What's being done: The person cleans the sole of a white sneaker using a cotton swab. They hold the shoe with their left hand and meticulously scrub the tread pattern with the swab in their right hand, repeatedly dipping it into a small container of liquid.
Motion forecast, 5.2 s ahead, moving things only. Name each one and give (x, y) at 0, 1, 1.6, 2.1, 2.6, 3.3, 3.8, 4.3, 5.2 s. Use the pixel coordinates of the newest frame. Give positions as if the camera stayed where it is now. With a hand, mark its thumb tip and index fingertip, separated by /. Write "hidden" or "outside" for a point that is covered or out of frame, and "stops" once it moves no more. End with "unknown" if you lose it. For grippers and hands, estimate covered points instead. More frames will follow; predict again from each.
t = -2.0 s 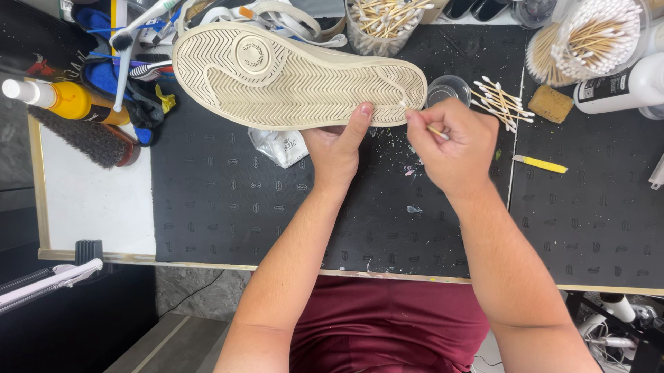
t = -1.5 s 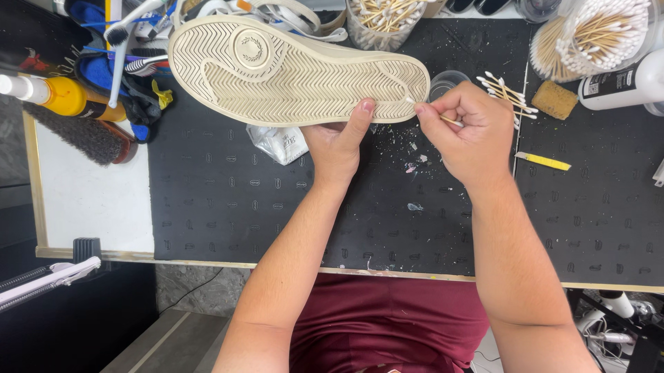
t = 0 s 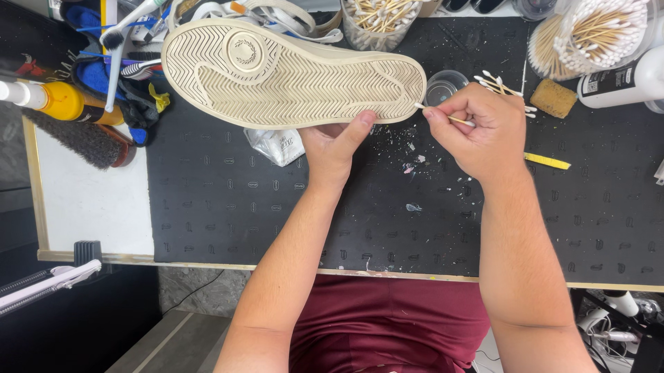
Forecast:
wooden cotton swab: (446, 115) (457, 107) (485, 72) hidden hidden hidden hidden hidden hidden
wooden cotton swab: hidden hidden hidden hidden (491, 101) (464, 96) (456, 91) (433, 120) (461, 89)
left hand: (369, 116)/(343, 83) (372, 122)/(353, 89) (354, 116)/(332, 85) (353, 111)/(332, 84) (358, 111)/(328, 80) (358, 113)/(328, 80) (358, 114)/(331, 83) (352, 116)/(325, 84) (354, 117)/(326, 87)
right hand: (428, 110)/(444, 118) (446, 100)/(458, 106) (482, 73)/(488, 77) (503, 18)/outside (496, 110)/(505, 99) (465, 93)/(463, 87) (446, 95)/(447, 71) (420, 122)/(432, 109) (454, 89)/(459, 88)

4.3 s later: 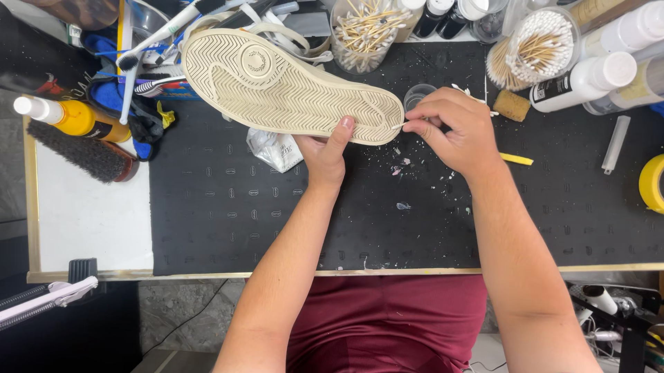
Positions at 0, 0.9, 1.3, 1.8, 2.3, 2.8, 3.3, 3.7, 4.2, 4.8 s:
wooden cotton swab: (415, 121) (436, 99) (421, 122) (417, 124) (415, 121) (414, 125) (430, 103) (425, 121) (416, 128) (413, 126)
right hand: (404, 124)/(413, 112) (430, 98)/(434, 98) (415, 125)/(415, 120) (405, 127)/(409, 122) (403, 124)/(410, 120) (401, 129)/(406, 122) (421, 104)/(429, 104) (421, 122)/(422, 118) (404, 130)/(408, 123) (402, 126)/(407, 120)

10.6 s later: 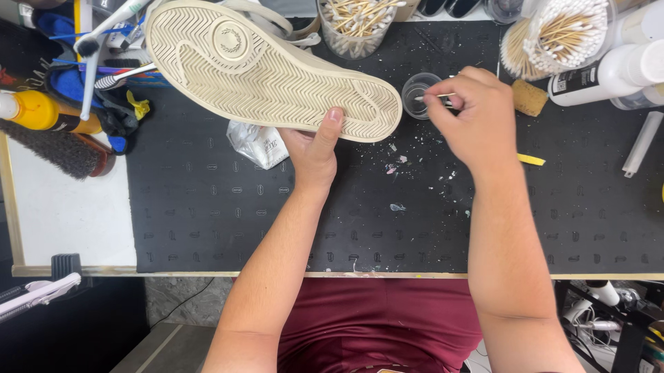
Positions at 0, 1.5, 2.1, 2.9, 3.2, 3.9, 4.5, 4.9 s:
wooden cotton swab: (438, 95) (415, 117) (414, 121) (416, 115) (416, 113) (417, 119) (413, 124) (416, 125)
right hand: (430, 100)/(434, 96) (398, 123)/(406, 118) (398, 125)/(408, 118) (399, 124)/(412, 117) (398, 120)/(414, 116) (398, 125)/(417, 123) (397, 126)/(413, 124) (397, 130)/(415, 125)

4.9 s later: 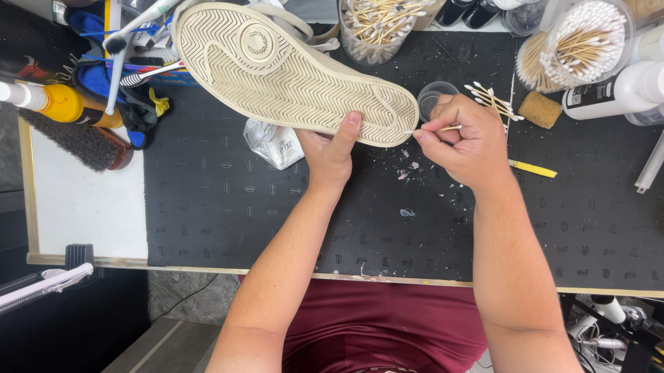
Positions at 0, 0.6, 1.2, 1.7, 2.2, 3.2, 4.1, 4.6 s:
wooden cotton swab: (435, 130) (459, 100) (441, 118) (433, 112) (436, 119) (439, 113) stops
right hand: (415, 134)/(434, 129) (448, 102)/(455, 99) (430, 124)/(436, 118) (420, 117)/(430, 113) (425, 124)/(431, 119) (424, 119)/(430, 114) stops

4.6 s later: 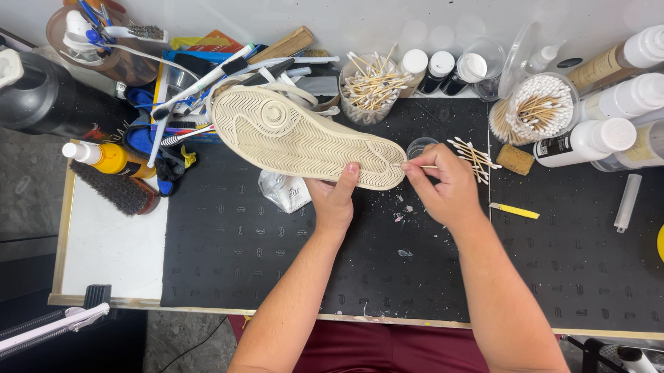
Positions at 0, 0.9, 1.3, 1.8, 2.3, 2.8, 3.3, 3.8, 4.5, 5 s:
white sneaker: (308, 141) (311, 142) (311, 140) (307, 139) (310, 139) (311, 140) (310, 139) (310, 139) (298, 144) (309, 179)
wooden cotton swab: (419, 166) (422, 167) (423, 166) (428, 169) (427, 171) (429, 169) (430, 172) (437, 166) (466, 141) (463, 137)
left hand: (353, 166)/(331, 147) (355, 167)/(334, 147) (356, 165)/(336, 147) (354, 165)/(333, 142) (353, 163)/(333, 143) (354, 166)/(334, 146) (355, 165)/(333, 145) (354, 166)/(332, 144) (312, 196)/(293, 145) (337, 213)/(312, 175)
right hand: (407, 169)/(415, 166) (406, 169)/(415, 168) (410, 170)/(421, 170) (412, 172)/(424, 173) (412, 171)/(424, 173) (414, 170)/(429, 171) (414, 173)/(430, 173) (423, 164)/(436, 167) (460, 138)/(460, 122) (459, 134)/(454, 129)

